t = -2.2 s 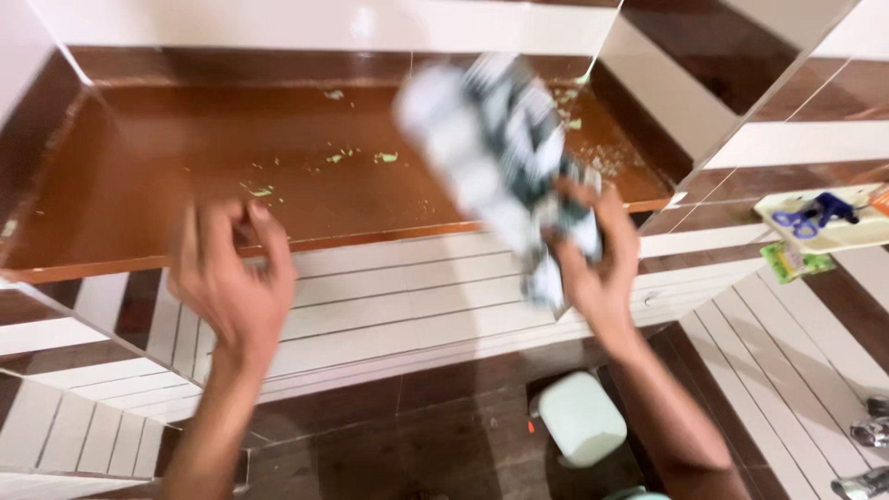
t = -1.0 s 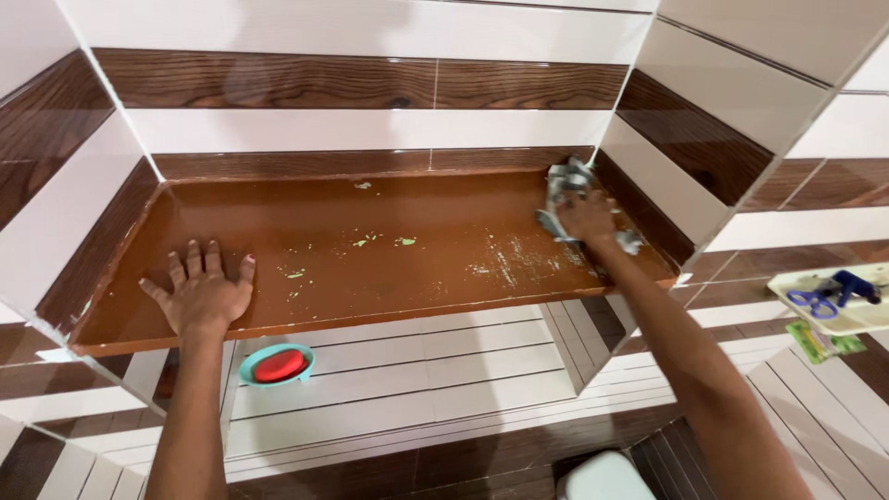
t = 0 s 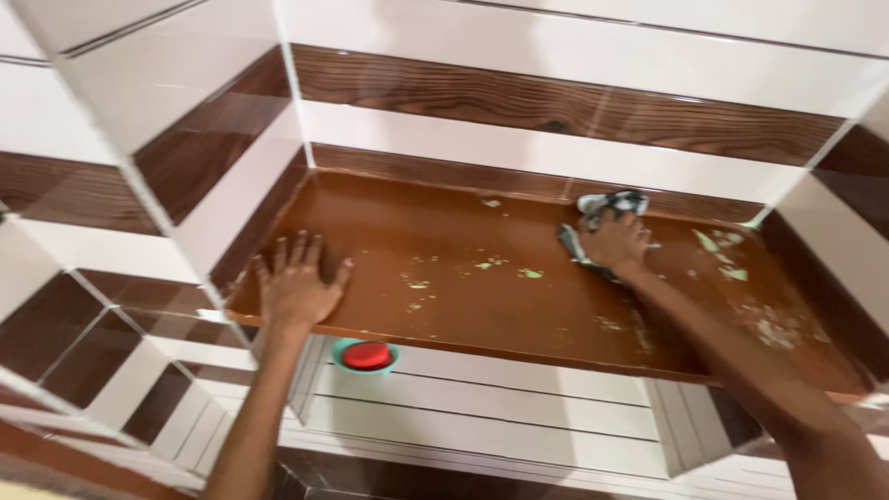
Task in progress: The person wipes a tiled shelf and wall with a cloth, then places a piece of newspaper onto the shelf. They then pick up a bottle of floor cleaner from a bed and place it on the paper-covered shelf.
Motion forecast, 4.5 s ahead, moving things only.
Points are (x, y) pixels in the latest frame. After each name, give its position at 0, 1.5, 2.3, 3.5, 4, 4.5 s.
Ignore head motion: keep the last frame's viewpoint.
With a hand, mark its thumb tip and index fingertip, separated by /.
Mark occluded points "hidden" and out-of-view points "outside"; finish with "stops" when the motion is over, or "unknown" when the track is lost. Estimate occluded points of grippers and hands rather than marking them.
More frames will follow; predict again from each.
black and white checkered cloth: (603, 226) (367, 265) (744, 275) (488, 405) (439, 416) (439, 416)
left hand: (349, 261)/(315, 233) (365, 228)/(335, 192) (458, 289)/(437, 245) outside/(349, 457) outside outside
right hand: (580, 222)/(611, 216) (349, 259)/(343, 236) (727, 276)/(740, 259) (486, 415)/(482, 381) outside outside

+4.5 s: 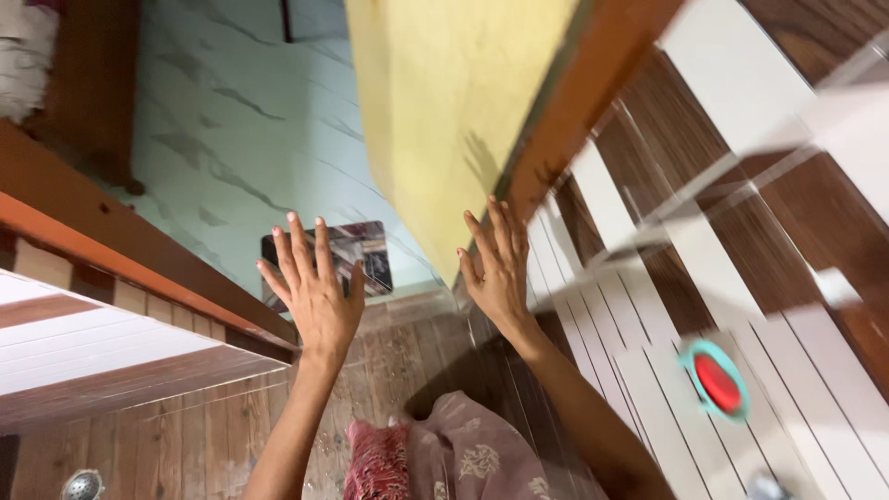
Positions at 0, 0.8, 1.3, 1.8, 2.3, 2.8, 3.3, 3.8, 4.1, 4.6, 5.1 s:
left hand: (356, 264)/(317, 220) (239, 118)/(175, 78) (168, 47)/(116, 18) (82, 1)/outside outside outside outside outside outside outside outside
right hand: (460, 251)/(467, 214) (311, 53)/(305, 15) outside outside outside outside outside outside outside outside outside

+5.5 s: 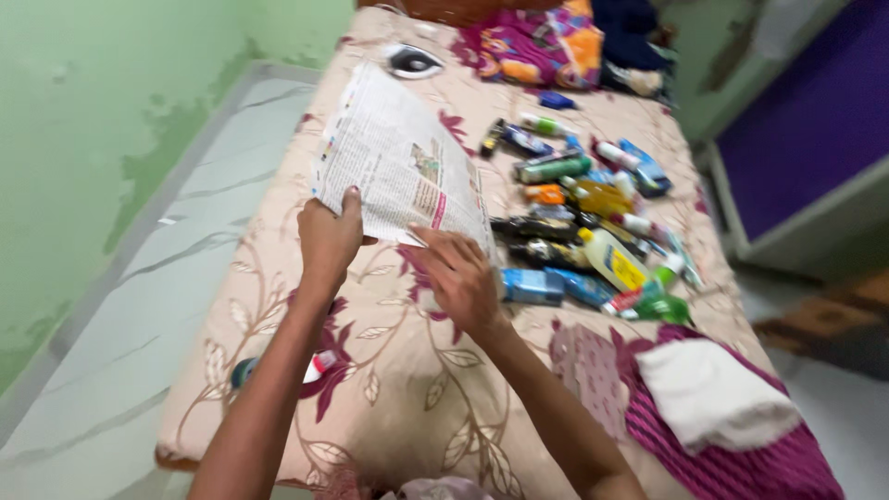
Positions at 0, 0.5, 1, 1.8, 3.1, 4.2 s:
newspaper sheet: (403, 164) (129, 248) outside outside hidden hidden
left hand: (356, 187)/(355, 203) outside outside unknown
right hand: (428, 262)/(411, 247) (332, 279)/(294, 248) outside outside unknown

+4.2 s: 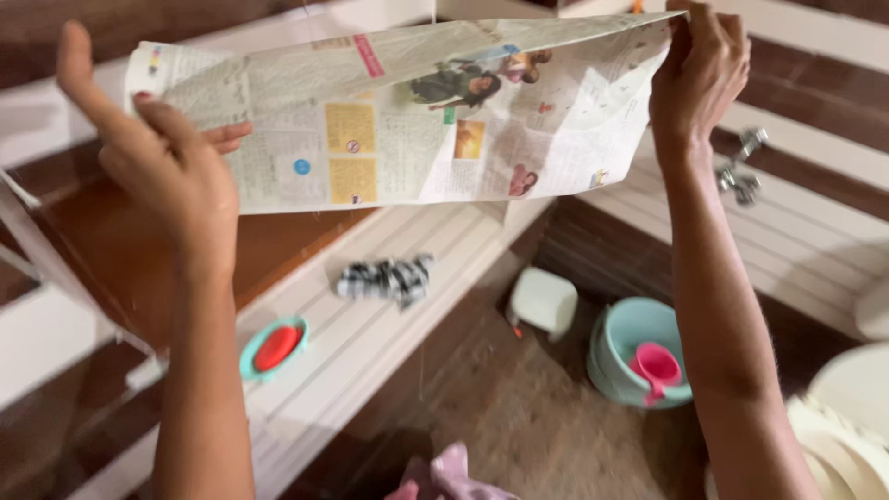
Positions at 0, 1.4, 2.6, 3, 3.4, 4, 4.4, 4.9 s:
newspaper sheet: (403, 118) (382, 85) (348, 98) (331, 120) (335, 117) (336, 127) stops
left hand: (148, 124)/(92, 63) (228, 261)/(170, 258) (248, 209)/(201, 202) (325, 211)/(288, 194) (326, 216)/(284, 198) (329, 212)/(286, 196) (336, 204)/(286, 189) (236, 193)/(155, 190)
right hand: (693, 17)/(682, 6) (484, 121)/(459, 105) (454, 132)/(431, 125) (369, 224)/(348, 192) (456, 150)/(441, 135) (466, 117)/(456, 107) (310, 182)/(274, 172) (290, 161)/(269, 140)

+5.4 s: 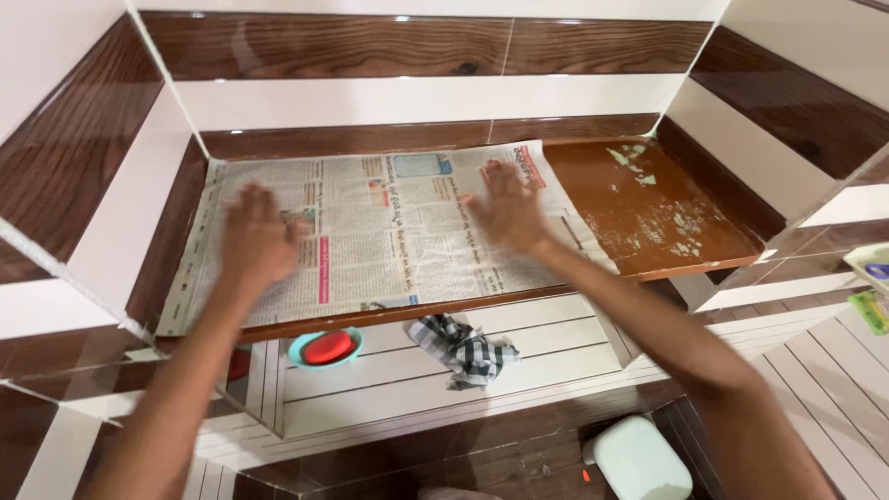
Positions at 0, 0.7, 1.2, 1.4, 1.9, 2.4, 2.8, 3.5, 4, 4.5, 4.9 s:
left hand: (306, 216)/(267, 188) (319, 262)/(275, 231) (299, 318)/(247, 281) (249, 408)/(160, 390) outside unknown
right hand: (463, 194)/(486, 162) (507, 256)/(522, 217) (449, 267)/(467, 205) (323, 359)/(327, 281) outside outside outside unknown

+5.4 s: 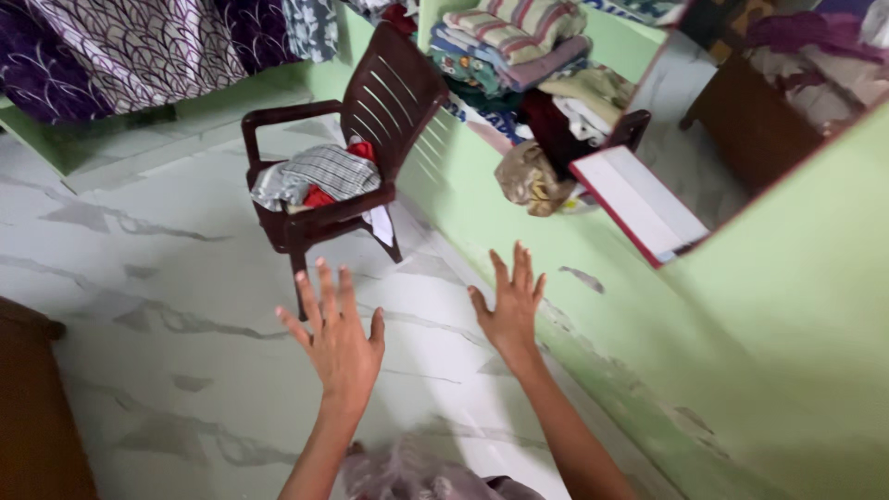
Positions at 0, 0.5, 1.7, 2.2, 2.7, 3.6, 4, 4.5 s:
left hand: (377, 314)/(341, 270) (271, 225)/(224, 182) (317, 97)/(295, 61) (183, 76)/(147, 32) (2, 73)/outside outside outside outside
right hand: (472, 293)/(492, 255) (411, 233)/(433, 201) (406, 124)/(425, 95) (276, 85)/(291, 53) (106, 90)/(106, 53) outside outside outside

